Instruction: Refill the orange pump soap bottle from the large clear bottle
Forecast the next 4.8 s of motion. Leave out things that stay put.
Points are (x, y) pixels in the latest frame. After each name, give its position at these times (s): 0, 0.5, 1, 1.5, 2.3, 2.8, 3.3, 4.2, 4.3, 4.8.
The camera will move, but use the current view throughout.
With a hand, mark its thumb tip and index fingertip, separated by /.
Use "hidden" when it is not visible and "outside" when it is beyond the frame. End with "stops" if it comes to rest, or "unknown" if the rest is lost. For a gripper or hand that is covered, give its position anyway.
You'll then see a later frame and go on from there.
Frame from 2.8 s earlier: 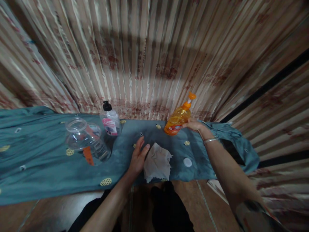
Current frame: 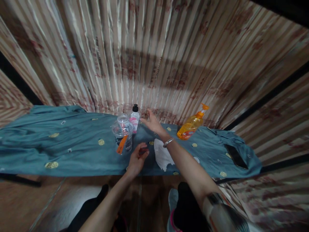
small clear bottle with pink label: (134, 121) (146, 124) (160, 143) (160, 143) (158, 142) (155, 142) (156, 142) (159, 144) stops
black bottle cap: (135, 108) (154, 110) (165, 116) (178, 124) (173, 125) (171, 127) (173, 128) (181, 132) stops
left hand: (147, 148)/(146, 143) (150, 149)/(142, 137) (159, 155)/(151, 137) (161, 155)/(153, 142) (157, 154)/(149, 142) (153, 154)/(147, 141) (152, 155)/(147, 141) (155, 157)/(152, 142) (155, 158)/(152, 142) (152, 158)/(151, 143)
right hand: (140, 120)/(145, 110) (144, 119)/(149, 116) unknown

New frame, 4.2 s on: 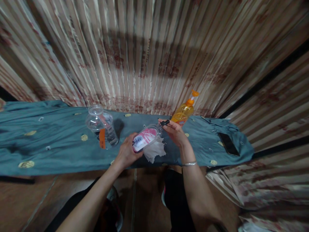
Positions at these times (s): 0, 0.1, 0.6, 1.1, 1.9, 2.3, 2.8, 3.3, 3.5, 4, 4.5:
small clear bottle with pink label: (146, 137) (146, 139) (145, 139) (145, 135) (151, 129) (158, 130) (153, 131) stops
black bottle cap: (165, 123) (166, 124) (166, 124) (168, 134) stops
large clear bottle with orange handle: (102, 126) (102, 126) (102, 126) (102, 126) (102, 126) (102, 126) (103, 128) (110, 126) (117, 127) (127, 134) (128, 135)
left hand: (141, 151)/(138, 136) (141, 151)/(138, 136) (138, 152)/(136, 137) (141, 150)/(137, 135) (145, 150)/(131, 133) (104, 142)/(97, 136) (117, 143)/(99, 131) (121, 143)/(109, 136) (125, 147)/(114, 138) (130, 154)/(121, 142) (124, 154)/(118, 139)
right hand: (162, 127)/(161, 122) (165, 128)/(162, 122) (164, 127)/(165, 124) (165, 135)/(166, 131) (143, 141)/(145, 137) (151, 140)/(155, 136) (147, 142)/(151, 135) (147, 142)/(151, 137) (147, 143)/(152, 137) (147, 144)/(153, 133) (149, 142)/(155, 133)

